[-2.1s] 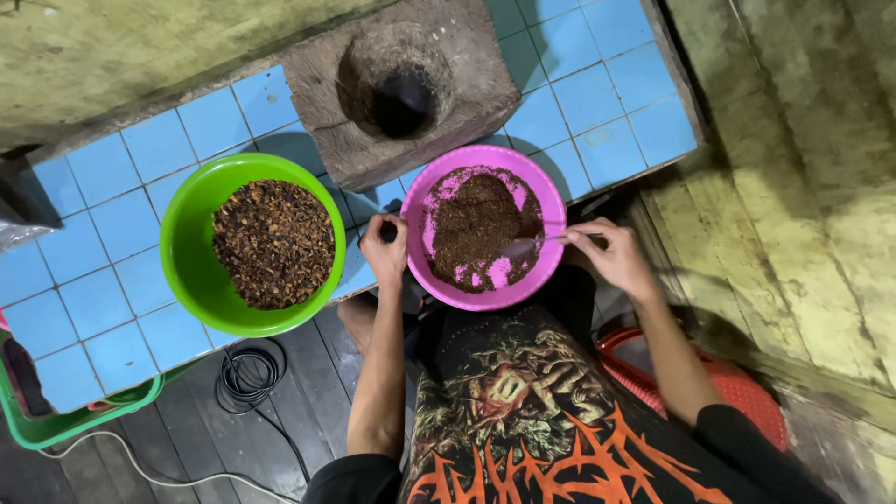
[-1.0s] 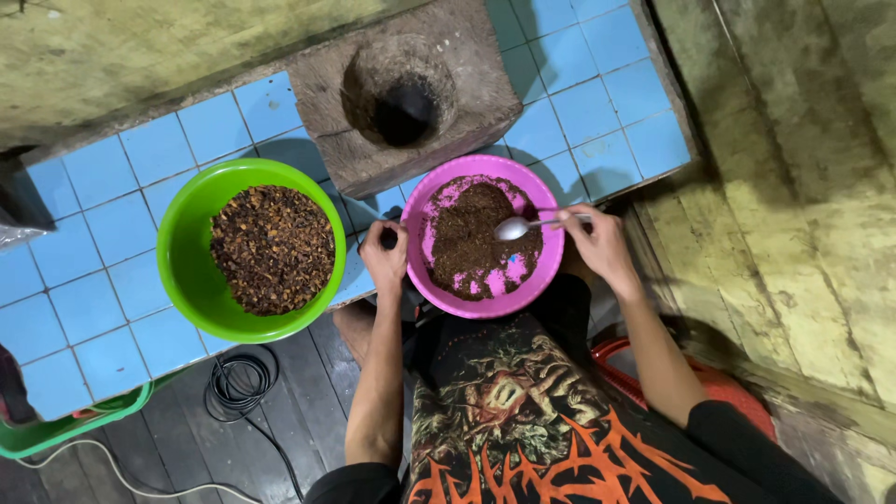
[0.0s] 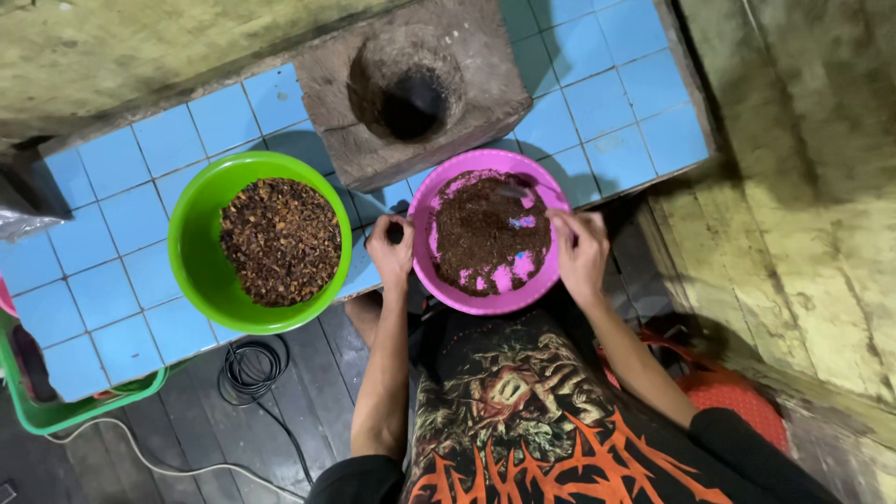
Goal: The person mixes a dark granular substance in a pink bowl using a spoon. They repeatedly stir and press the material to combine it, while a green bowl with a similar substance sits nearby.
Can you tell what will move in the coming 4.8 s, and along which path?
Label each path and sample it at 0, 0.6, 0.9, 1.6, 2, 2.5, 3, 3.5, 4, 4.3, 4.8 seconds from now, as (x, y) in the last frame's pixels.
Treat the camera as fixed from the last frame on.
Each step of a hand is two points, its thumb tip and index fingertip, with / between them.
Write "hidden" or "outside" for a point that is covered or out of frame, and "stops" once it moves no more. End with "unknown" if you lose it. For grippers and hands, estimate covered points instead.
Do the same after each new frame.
metal spoon: (540, 207) (496, 244) (514, 227) (493, 225) (521, 244) (501, 235) (508, 228) (494, 236) (510, 224) (504, 233) (492, 229)
right hand: (558, 221)/(551, 218) (516, 253)/(511, 250) (532, 236)/(529, 234) (514, 223)/(510, 226) (542, 239)/(539, 236) (523, 234)/(520, 231) (526, 236)/(521, 233) (515, 244)/(510, 241) (533, 235)/(525, 232) (523, 248)/(519, 242) (515, 242)/(508, 237)

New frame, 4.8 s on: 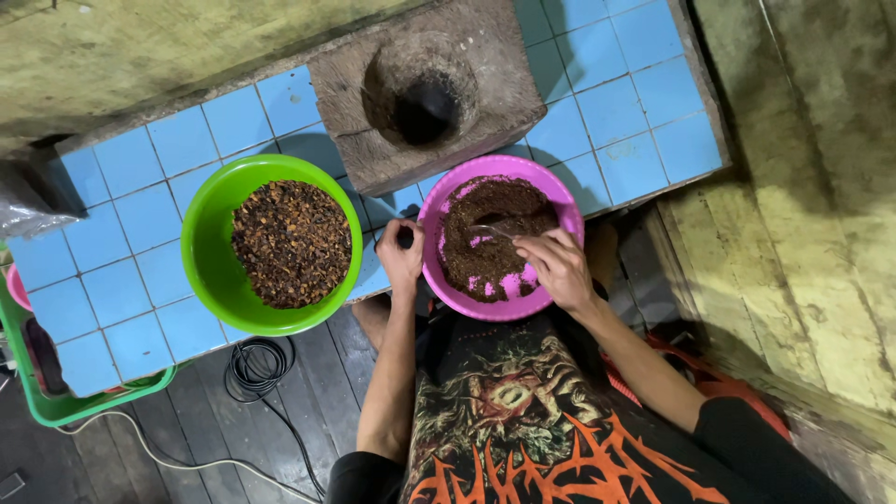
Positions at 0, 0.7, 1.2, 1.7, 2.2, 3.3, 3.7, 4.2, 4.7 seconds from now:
metal spoon: (503, 235) (526, 233) (527, 237) (526, 236) (524, 231) (502, 237) (519, 226) (516, 257) (521, 232)
right hand: (525, 250)/(518, 244) (551, 245)/(545, 240) (550, 245)/(543, 241) (545, 247)/(541, 244) (546, 246)/(539, 242) (518, 247)/(514, 244) (537, 239)/(531, 235) (532, 268)/(527, 264) (538, 247)/(532, 243)

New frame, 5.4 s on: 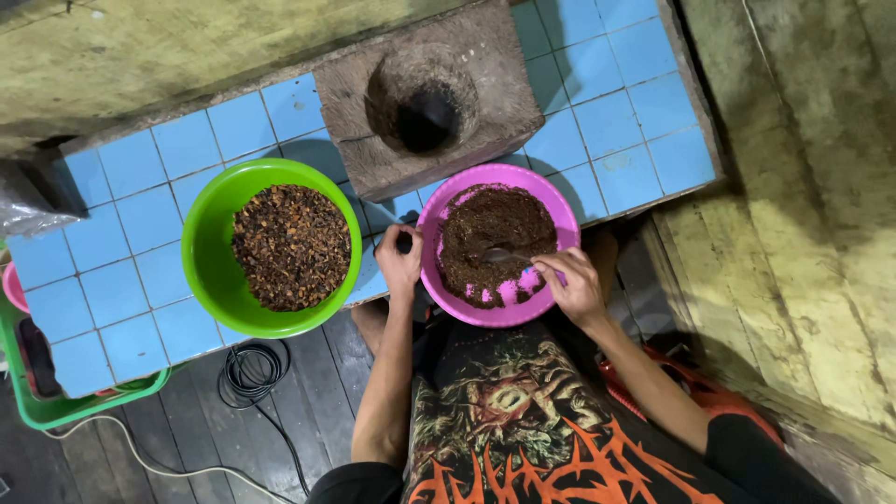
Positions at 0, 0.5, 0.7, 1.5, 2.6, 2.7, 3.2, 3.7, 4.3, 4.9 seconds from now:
metal spoon: (519, 258) (503, 257) (522, 239) (521, 231) (531, 191) (510, 185) (521, 234) (493, 229) (498, 247) (493, 236)
right hand: (541, 266)/(536, 263) (521, 270)/(517, 266) (539, 255)/(534, 251) (539, 245)/(532, 241) (547, 204)/(539, 197) (531, 198)/(525, 194) (537, 244)/(530, 241) (512, 238)/(505, 234) (516, 262)/(511, 256) (518, 255)/(512, 247)

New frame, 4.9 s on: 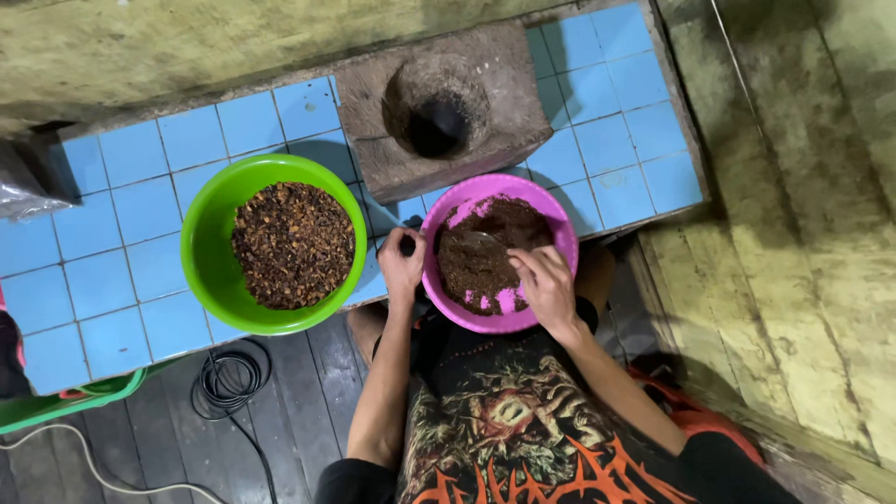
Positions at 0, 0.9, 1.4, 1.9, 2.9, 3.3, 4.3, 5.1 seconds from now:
metal spoon: (496, 244) (519, 263) (520, 263) (486, 267) (520, 256) (557, 246) (558, 239) (520, 254)
right hand: (519, 263)/(514, 255) (537, 284)/(533, 277) (536, 284)/(532, 277) (506, 289)/(501, 279) (539, 272)/(534, 265) (577, 247)/(568, 251) (582, 255)/(575, 254) (535, 268)/(530, 263)

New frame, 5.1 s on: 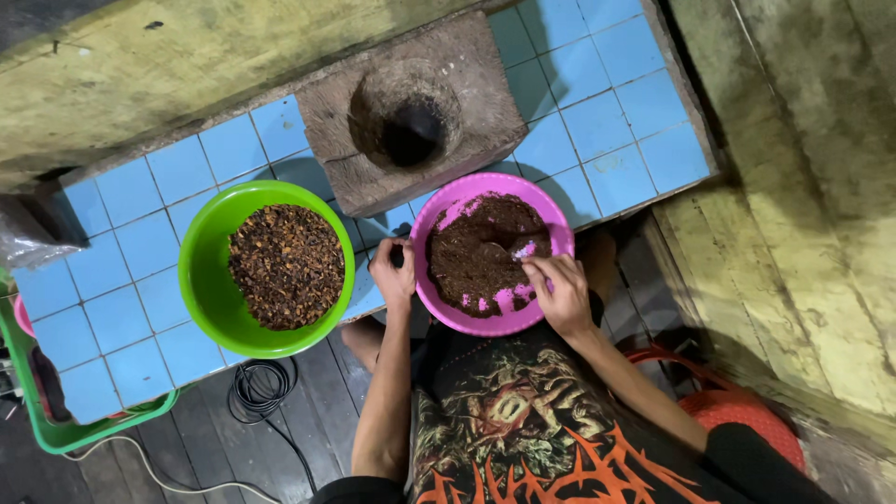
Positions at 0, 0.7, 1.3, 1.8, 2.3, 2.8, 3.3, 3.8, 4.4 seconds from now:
metal spoon: (511, 255) (504, 256) (552, 216) (565, 237) (521, 272) (556, 291) (535, 231) (516, 200) (555, 220)
right hand: (527, 268)/(522, 263) (525, 273)/(519, 268) (573, 239)/(566, 237) (582, 257)/(574, 254) (543, 288)/(534, 283) (573, 287)/(571, 291) (553, 247)/(548, 245) (539, 202)/(530, 201) (583, 225)/(574, 230)

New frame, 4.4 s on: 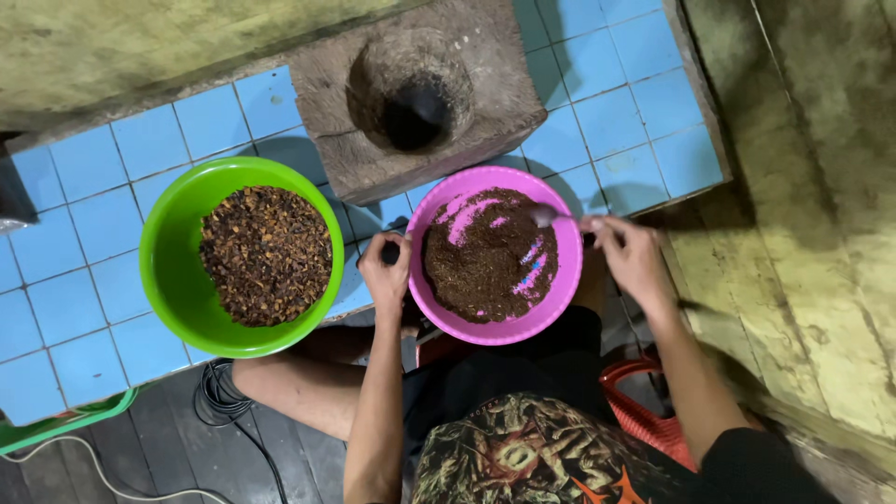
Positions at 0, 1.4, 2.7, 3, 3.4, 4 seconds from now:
metal spoon: (566, 220) (524, 249) (553, 241) (505, 248) (505, 200) (506, 237)
right hand: (597, 226)/(586, 231) (553, 257)/(544, 256) (577, 251)/(571, 251) (528, 262)/(517, 259) (529, 215)/(517, 213) (535, 244)/(524, 242)

